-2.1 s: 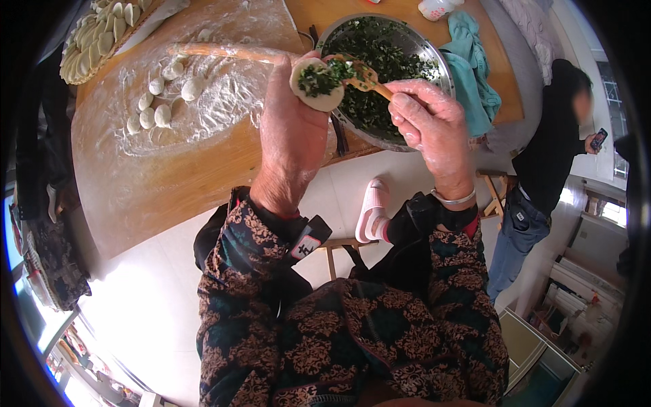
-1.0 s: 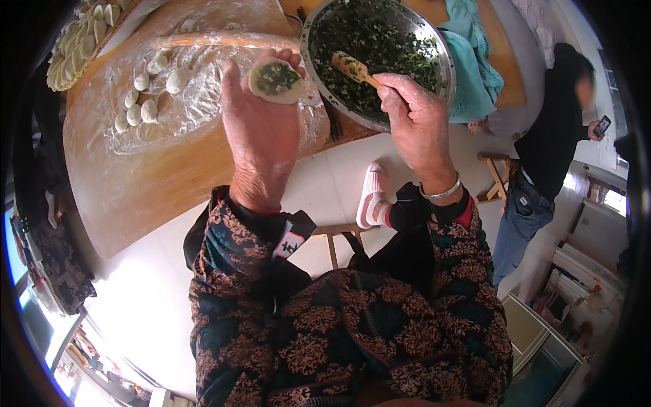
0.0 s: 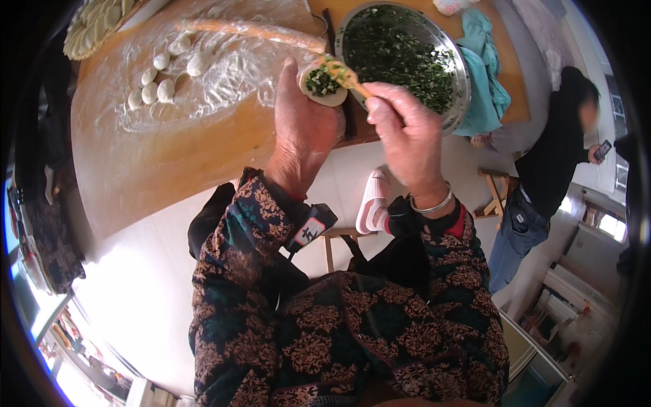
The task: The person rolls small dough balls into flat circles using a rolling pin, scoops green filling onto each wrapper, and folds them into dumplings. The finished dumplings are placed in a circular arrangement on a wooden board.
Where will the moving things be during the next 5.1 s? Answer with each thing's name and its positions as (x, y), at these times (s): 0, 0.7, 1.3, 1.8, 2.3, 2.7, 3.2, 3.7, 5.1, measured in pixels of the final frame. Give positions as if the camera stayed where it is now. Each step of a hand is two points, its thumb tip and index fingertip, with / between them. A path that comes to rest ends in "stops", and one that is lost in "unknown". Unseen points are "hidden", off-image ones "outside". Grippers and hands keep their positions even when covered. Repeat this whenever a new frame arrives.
dumpling wrapper with green filling: (322, 82) (309, 82) (298, 71) (335, 86) (360, 102) (361, 112) (353, 77) (357, 79) (347, 91)
small wooden filling spatula: (350, 80) (322, 94) (375, 72) hidden hidden hidden hidden hidden hidden
left hand: (286, 62)/(327, 55) (254, 63)/(310, 54) (241, 52)/(299, 42) (281, 46)/(356, 58) (392, 122)/(387, 79) (391, 126)/(391, 84) (335, 83)/(358, 47) (348, 84)/(360, 51) (367, 102)/(369, 71)
right hand: (372, 101)/(366, 89) (357, 131)/(332, 97) (403, 108)/(394, 85) (361, 106)/(350, 102) (378, 99)/(382, 83) (382, 100)/(391, 96) (401, 98)/(412, 80) (365, 103)/(381, 72) (350, 97)/(357, 61)

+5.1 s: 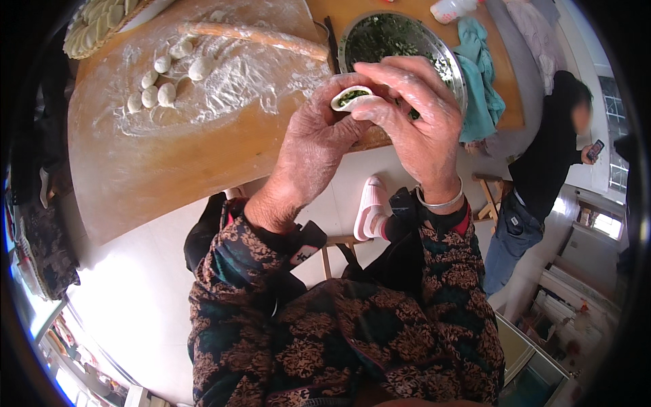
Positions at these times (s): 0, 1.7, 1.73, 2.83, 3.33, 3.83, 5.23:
dumpling wrapper with green filling: (352, 99) (370, 99) (362, 102) (357, 108) (355, 104) (318, 100) outside
left hand: (372, 110)/(372, 80) (377, 115)/(379, 91) (376, 115)/(378, 89) (374, 111)/(372, 79) (374, 120)/(369, 78) (322, 103)/(336, 76) (105, 117)/(131, 80)
right hand: (355, 105)/(364, 70) (362, 97)/(358, 92) (360, 101)/(355, 94) (366, 118)/(351, 89) (368, 117)/(383, 71) (344, 98)/(344, 88) outside

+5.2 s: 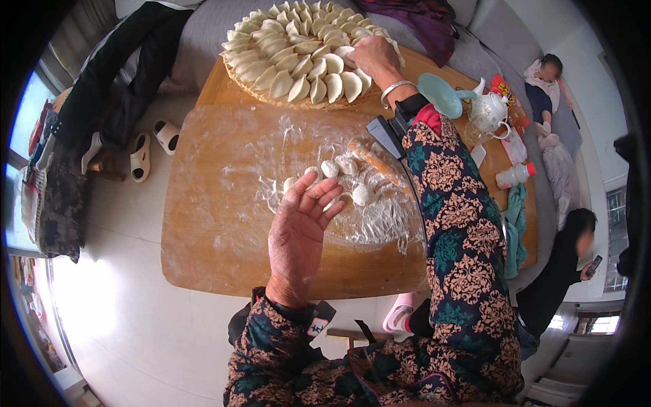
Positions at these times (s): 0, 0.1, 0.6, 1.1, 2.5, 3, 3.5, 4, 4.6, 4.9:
wooden rolling pin: (378, 163) (378, 163) (378, 163) (378, 163) (396, 215) (391, 227) (378, 253) (373, 232) (375, 231) (380, 261)
small dough ball: (311, 172) (311, 172) (311, 172) hidden (335, 214) (335, 224) (335, 235) (346, 229) (343, 246) (344, 247)
left hand: (287, 194)/(316, 174) (278, 191)/(308, 171) (231, 188)/(257, 161) (289, 205)/(288, 186) (336, 230)/(343, 220) (349, 259)/(349, 227) (335, 241)/(335, 227) (345, 240)/(348, 227) (342, 243)/(340, 232) (341, 244)/(337, 235)
right hand: (349, 49)/(354, 51) (348, 50)/(350, 50) (329, 132)/(327, 131) (304, 197)/(307, 172) (416, 245)/(412, 229) (405, 259)/(404, 243) (388, 260)/(386, 249) (372, 210)/(372, 182) (365, 207)/(375, 179) (377, 248)/(383, 223)

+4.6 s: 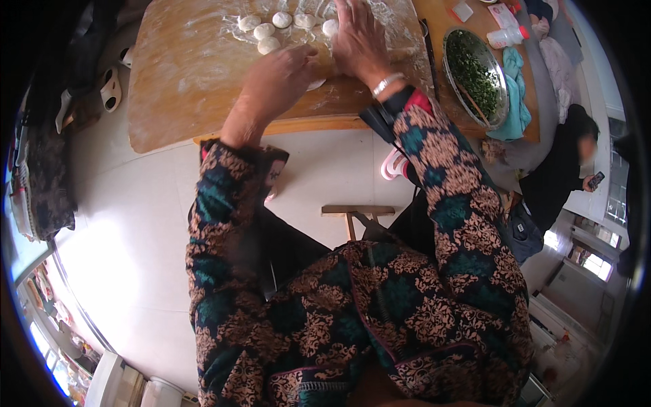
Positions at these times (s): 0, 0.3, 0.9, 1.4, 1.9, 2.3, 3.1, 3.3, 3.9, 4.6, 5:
wooden rolling pin: (351, 65) (361, 96) (359, 96) (358, 97) (354, 93) (356, 95) (337, 67) (342, 75) (338, 71) (353, 100) (352, 94)
small dough ball: (315, 81) (317, 87) (325, 89) (320, 85) (308, 85) (297, 86) (296, 90) (296, 84) (284, 84) (222, 64) (222, 64)
small dough ball: (269, 46) (269, 46) (269, 46) (269, 46) (269, 46) (269, 46) (269, 46) (269, 46) (269, 46) (276, 43) (287, 55)
left hand: (309, 67)/(307, 60) (309, 71)/(304, 66) (317, 77)/(313, 72) (315, 72)/(309, 70) (298, 73)/(299, 68) (291, 69)/(291, 64) (289, 72)/(288, 64) (294, 65)/(288, 62) (283, 65)/(276, 63) (277, 59)/(276, 55) (286, 84)/(292, 53)
right hand: (334, 35)/(339, 3) (355, 78)/(356, 45) (351, 70)/(354, 43) (351, 73)/(356, 46) (344, 71)/(350, 44) (341, 77)/(345, 49) (314, 41)/(319, 11) (319, 54)/(322, 21) (306, 57)/(312, 21) (344, 94)/(349, 70) (342, 78)/(345, 55)

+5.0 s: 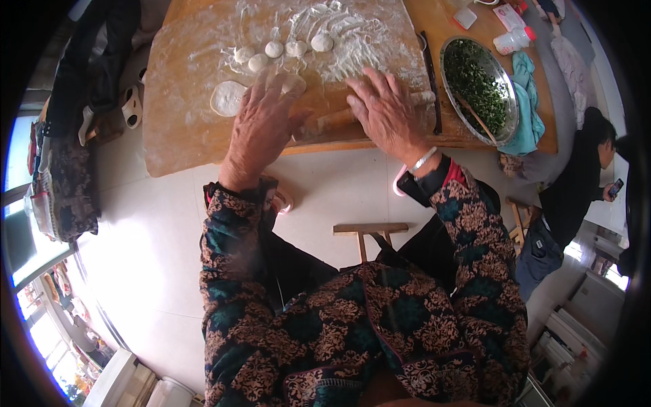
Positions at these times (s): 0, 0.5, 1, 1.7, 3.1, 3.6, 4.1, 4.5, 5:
wooden rolling pin: (363, 115) (362, 88) (364, 94) (362, 106) (362, 112) (360, 113) (357, 113) (357, 115) (351, 110)
small dough ball: (293, 85) (322, 88) (326, 92) (322, 103) (313, 107) (314, 110) (311, 109) (307, 104) (303, 109)
left hand: (298, 109)/(302, 80) (320, 85)/(318, 79) (323, 83)/(318, 76) (312, 94)/(307, 90) (306, 93)/(303, 91) (303, 97)/(303, 91) (304, 93)/(305, 89) (303, 87)/(299, 87) (293, 90)/(290, 91)
right hand: (350, 101)/(352, 78) (337, 60)/(332, 30) (340, 71)/(342, 40) (346, 88)/(347, 55) (347, 95)/(345, 65) (344, 96)/(344, 67) (343, 96)/(340, 65) (344, 101)/(341, 71) (336, 97)/(339, 65)

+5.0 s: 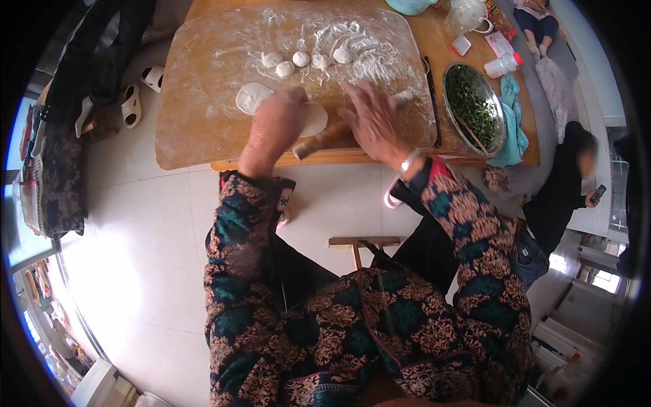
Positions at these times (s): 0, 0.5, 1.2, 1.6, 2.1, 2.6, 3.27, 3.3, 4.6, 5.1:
wooden rolling pin: (353, 124) (350, 132) (355, 120) (361, 124) (360, 122) (363, 112) (366, 108) (369, 111) (367, 95) (348, 99)
small dough ball: (311, 119) (252, 98) (252, 98) (252, 98) (252, 98) (252, 98) (252, 98) (252, 98) (252, 98) hidden
small dough ball: (321, 61) (321, 61) (308, 66) (324, 85) (324, 87) (323, 90) (337, 100) (336, 105) (338, 118) hidden
left hand: (300, 101)/(297, 102) (305, 75)/(306, 57) (300, 83)/(299, 73) (298, 101)/(308, 78) (300, 122)/(308, 91) (318, 95)/(316, 81) (337, 88)/(331, 83) (336, 91)/(330, 86) (340, 107)/(342, 96) (321, 96)/(325, 90)
right hand: (340, 111)/(345, 81) (354, 142)/(341, 118) (352, 128)/(346, 117) (357, 132)/(352, 123) (355, 130)/(349, 120) (362, 105)/(355, 91) (355, 82)/(351, 51) (359, 89)/(355, 58) (338, 69)/(341, 40) (330, 77)/(335, 47)

